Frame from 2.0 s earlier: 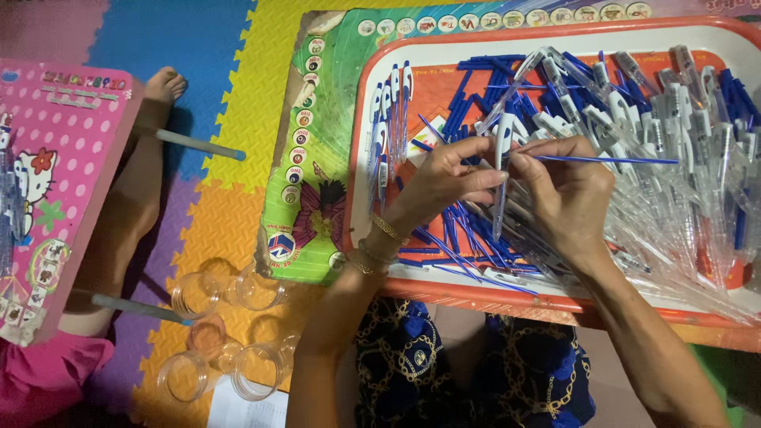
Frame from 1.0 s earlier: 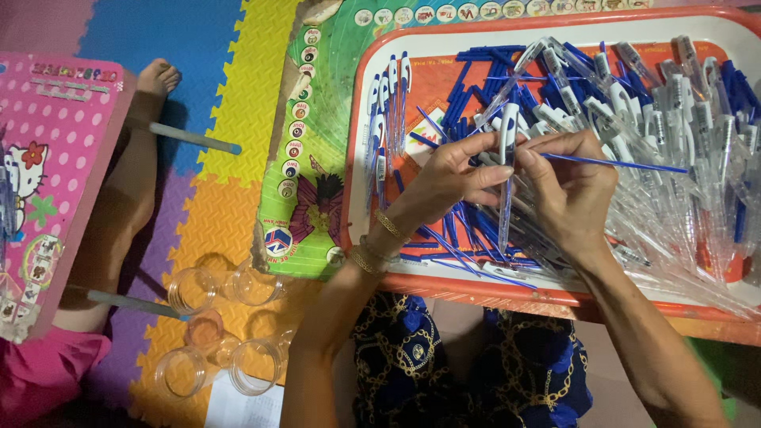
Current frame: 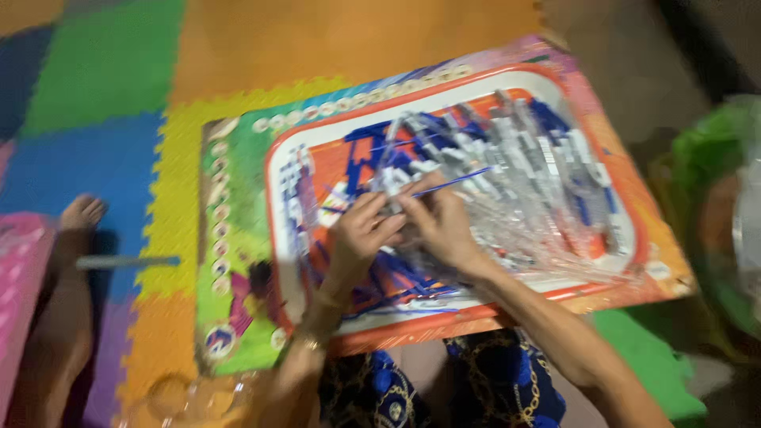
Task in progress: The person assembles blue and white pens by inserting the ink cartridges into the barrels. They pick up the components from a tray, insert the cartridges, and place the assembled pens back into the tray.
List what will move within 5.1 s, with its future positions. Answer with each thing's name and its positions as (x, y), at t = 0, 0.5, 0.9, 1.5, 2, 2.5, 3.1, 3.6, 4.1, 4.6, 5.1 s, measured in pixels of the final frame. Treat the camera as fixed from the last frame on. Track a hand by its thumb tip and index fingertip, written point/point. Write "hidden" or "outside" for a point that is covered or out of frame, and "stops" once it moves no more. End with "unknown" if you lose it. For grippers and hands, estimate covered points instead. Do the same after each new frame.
thin blue ink cartridge: (448, 183) (441, 182) (439, 184) (446, 189) (444, 193) (440, 202) (462, 200) (455, 189) (447, 177) (459, 173) (450, 175)
clear pen with white clip: (404, 214) (404, 228) (400, 229) (392, 226) (395, 226) (398, 231) (425, 228) (429, 212) (433, 195) (438, 181) (434, 183)
left hand: (397, 228)/(400, 199) (360, 182)/(369, 175) (356, 182)/(367, 175) (363, 186)/(366, 168) (368, 190)/(372, 172) (362, 186)/(370, 179) (294, 181)/(311, 179) (392, 205)/(388, 181) (382, 202)/(392, 196) (389, 202)/(388, 192) (372, 197)/(375, 191)
right hand: (403, 196)/(409, 196) (390, 213)/(399, 207) (388, 211)/(399, 209) (393, 207)/(401, 205) (389, 211)/(398, 208) (388, 213)/(397, 212) (410, 221)/(424, 217) (409, 189)/(423, 188) (452, 192)/(461, 181) (428, 180)/(439, 175) (428, 187)/(430, 181)

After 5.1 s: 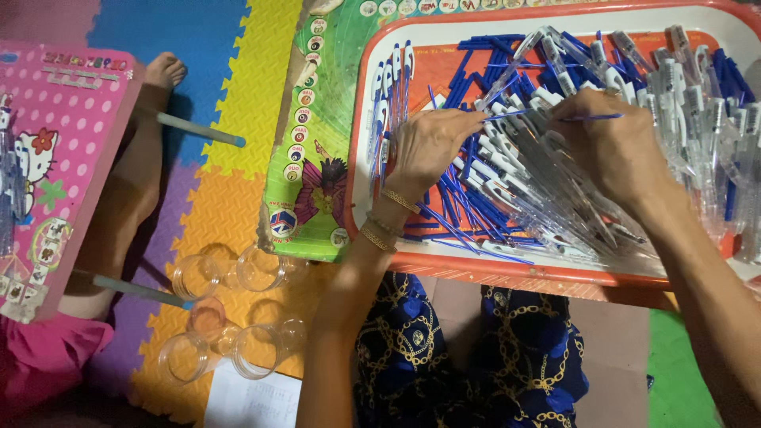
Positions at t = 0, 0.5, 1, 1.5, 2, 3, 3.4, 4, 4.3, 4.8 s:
thin blue ink cartridge: (589, 118) (561, 167) (407, 191) (409, 183) (555, 160) (557, 178) (553, 178) (552, 184) (560, 183) (564, 192)
clear pen with white clip: (380, 181) (380, 181) (381, 192) (377, 147) (434, 186) (463, 191) (464, 193) (467, 195) (470, 194) (476, 190)
left hand: (480, 122)/(486, 116) (399, 131)/(401, 123) (395, 147)/(386, 138) (373, 157)/(379, 140) (439, 164)/(443, 124) (463, 179)/(475, 142) (464, 191)/(472, 145) (469, 192)/(475, 145) (472, 195)/(478, 145) (482, 198)/(488, 142)
right hand: (553, 126)/(560, 120) (500, 175)/(504, 164) (415, 217)/(417, 215) (428, 228)/(428, 226) (482, 160)/(492, 158) (481, 172)/(494, 166) (485, 173)/(495, 167) (477, 182)/(488, 175) (480, 180)/(490, 175) (480, 183)/(491, 183)

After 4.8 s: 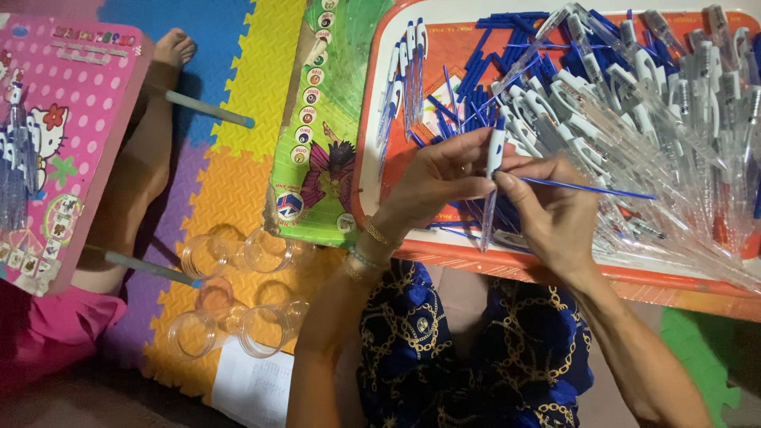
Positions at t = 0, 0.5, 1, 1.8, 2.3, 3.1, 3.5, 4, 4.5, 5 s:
thin blue ink cartridge: (585, 188) (601, 178) (606, 182) (612, 167) (600, 184) (624, 170) (636, 173) (584, 188) (562, 163) (569, 197)
clear pen with white clip: (492, 184) (497, 185) (508, 184) (528, 201) (533, 215) (566, 188) (577, 191) (575, 166) (534, 193) hidden
left hand: (496, 191)/(506, 132) (495, 190)/(502, 128) (507, 186)/(512, 125) (503, 119)/(520, 113) (425, 81)/(439, 88) (480, 133)/(461, 163) (462, 115)/(467, 106) (452, 115)/(446, 95) (469, 107)/(465, 104) (431, 105)/(433, 81)
right hand: (495, 175)/(507, 175) (509, 170)/(523, 171) (518, 165)/(529, 170) (525, 176)/(534, 180) (521, 199)/(527, 201) (555, 184)/(564, 178) (568, 191)/(580, 182) (590, 183)/(594, 175) (507, 183)/(519, 175) (529, 193)/(539, 185)

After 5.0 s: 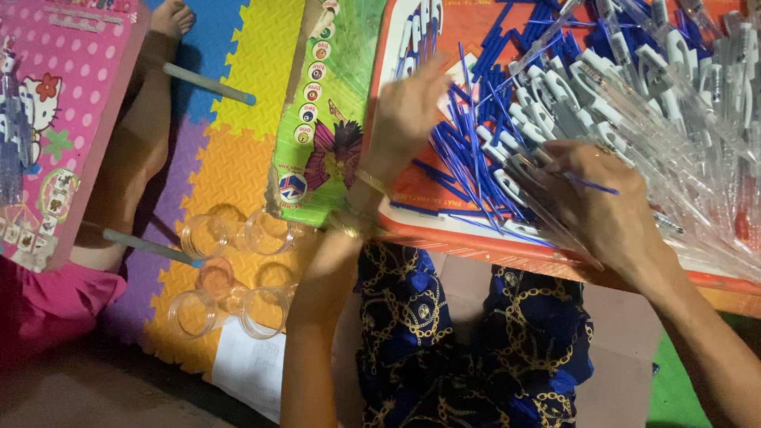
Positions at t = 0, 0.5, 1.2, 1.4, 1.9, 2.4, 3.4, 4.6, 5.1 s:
thin blue ink cartridge: (586, 183) (532, 225) (672, 107) (669, 90) (669, 85) (676, 86) (669, 90) (656, 89) (655, 95)
clear pen with white clip: (434, 43) (444, 42) (506, 64) (520, 94) (531, 102) (544, 108) (540, 108) stops
left hand: (444, 81)/(448, 55) (428, 45)/(440, 42) (496, 69)/(508, 62) (517, 90)/(532, 75) (529, 103)/(546, 77) (544, 108)/(561, 82) (540, 105)/(555, 75) (544, 116)/(549, 69) (542, 108)/(557, 74)
right hand: (543, 179)/(555, 170) (508, 210)/(516, 215) (573, 105)/(577, 104) (575, 84)/(576, 78) (577, 81)/(586, 74) (581, 75)/(594, 71) (568, 76)/(582, 70) (578, 81)/(585, 75) (560, 86)/(576, 83)

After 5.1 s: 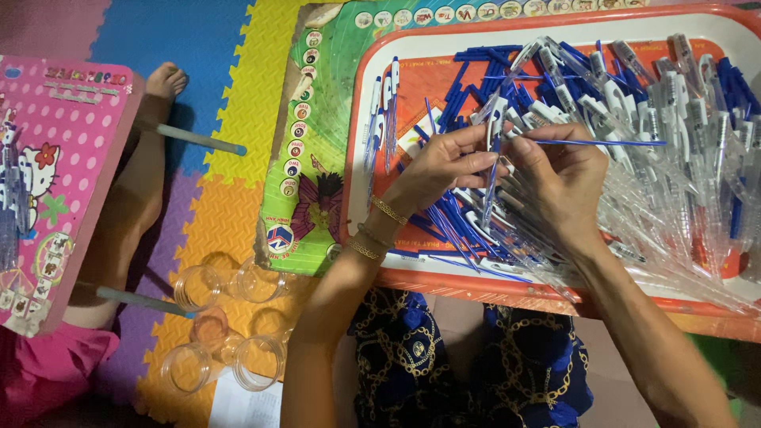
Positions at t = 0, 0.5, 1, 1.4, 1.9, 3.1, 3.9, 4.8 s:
thin blue ink cartridge: (592, 143) (588, 146) (585, 146) (586, 140) (584, 131) (566, 148) (554, 168) (596, 164)
clear pen with white clip: (493, 160) (492, 161) (496, 164) (498, 164) (494, 158) (498, 185) (508, 193) (545, 187)
left hand: (497, 157)/(508, 126) (497, 160)/(502, 125) (506, 163)/(510, 133) (506, 165)/(505, 134) (495, 144)/(497, 118) (468, 115)/(480, 115) (415, 93)/(427, 98) (464, 116)/(476, 127)
right hand: (511, 137)/(524, 133) (509, 140)/(522, 135) (501, 141)/(515, 138) (515, 141)/(524, 142) (498, 127)/(511, 129) (492, 162)/(502, 160) (488, 172)/(499, 170) (538, 183)/(543, 176)

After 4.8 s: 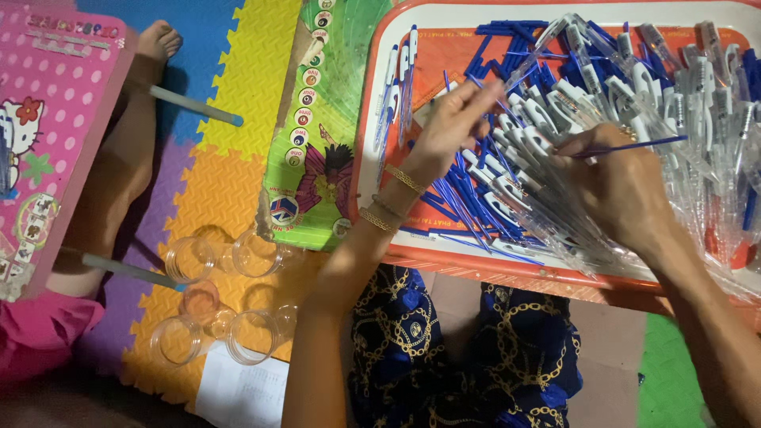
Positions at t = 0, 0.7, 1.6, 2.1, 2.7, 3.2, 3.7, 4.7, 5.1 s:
thin blue ink cartridge: (627, 146) (595, 144) (546, 198) (508, 238) (521, 222) (539, 226) (581, 205) (636, 111) (633, 116)
clear pen with white clip: (570, 168) (580, 156) hidden hidden hidden hidden hidden hidden hidden
clear pen with white clip: (409, 75) (409, 75) (409, 75) (409, 75) (419, 61) (434, 60) (458, 63) (514, 111) (510, 112)
left hand: (494, 88)/(503, 102) (485, 82)/(489, 99) (503, 103)/(498, 112) (438, 71)/(438, 45) (414, 58)/(410, 58) (426, 69)/(419, 78) (462, 66)/(464, 48) (514, 119)/(524, 82) (511, 118)/(524, 86)
right hand: (563, 163)/(570, 157) (571, 152)/(584, 145) (494, 236)/(502, 235) (478, 249)/(484, 238) (484, 232)/(491, 223) (492, 235)/(494, 230) (517, 221)/(507, 214) (544, 99)/(559, 97) (546, 103)/(559, 100)

